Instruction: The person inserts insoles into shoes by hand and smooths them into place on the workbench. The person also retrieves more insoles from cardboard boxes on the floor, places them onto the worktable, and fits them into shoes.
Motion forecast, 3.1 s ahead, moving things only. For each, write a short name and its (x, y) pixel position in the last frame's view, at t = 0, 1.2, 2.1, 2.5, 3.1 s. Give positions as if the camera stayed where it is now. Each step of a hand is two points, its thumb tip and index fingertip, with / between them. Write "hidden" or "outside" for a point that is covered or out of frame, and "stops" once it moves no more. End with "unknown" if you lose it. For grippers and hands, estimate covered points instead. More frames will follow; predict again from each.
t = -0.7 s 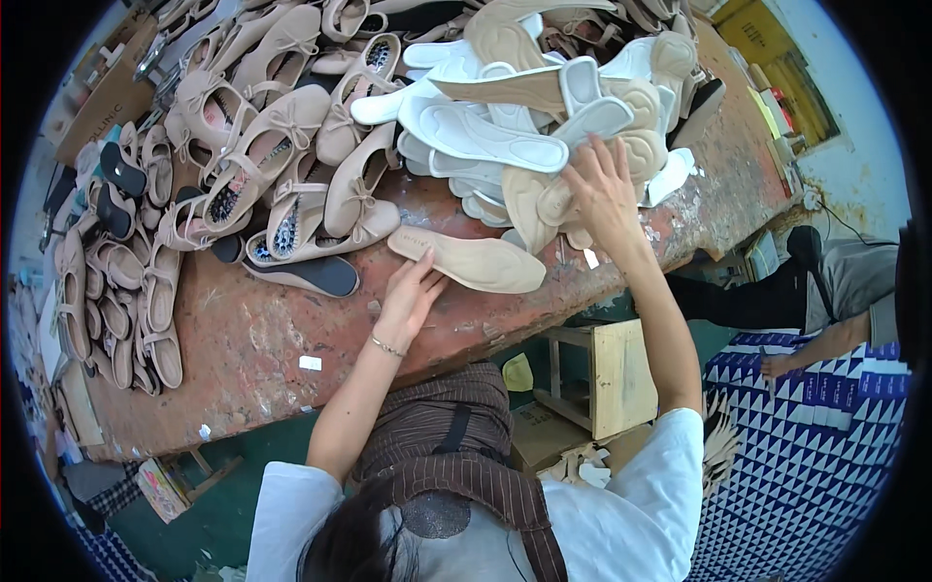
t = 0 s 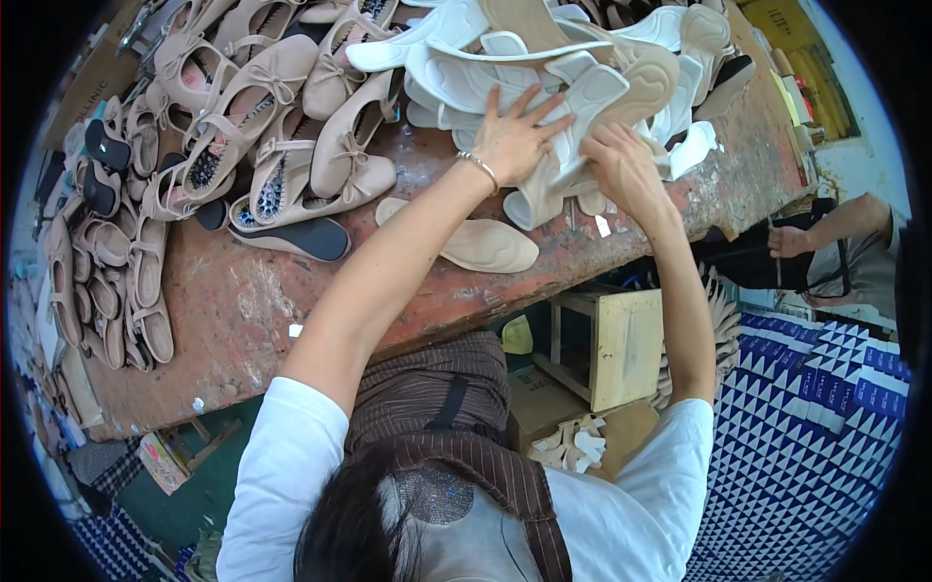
beige insole with white underside: (565, 182) (477, 334) (339, 328) stops
beige flat shoe with strap and bow: (280, 172) (226, 240) (340, 323) stops
left hand: (546, 145)/(572, 118) (165, 276)/(168, 269) (299, 349)/(273, 337) (296, 344)/(278, 337) (283, 341)/(281, 345)
right hand: (598, 164)/(591, 155) (491, 279)/(447, 272) (323, 344)/(307, 343) (323, 346)/(310, 339) (346, 344)/(333, 330)

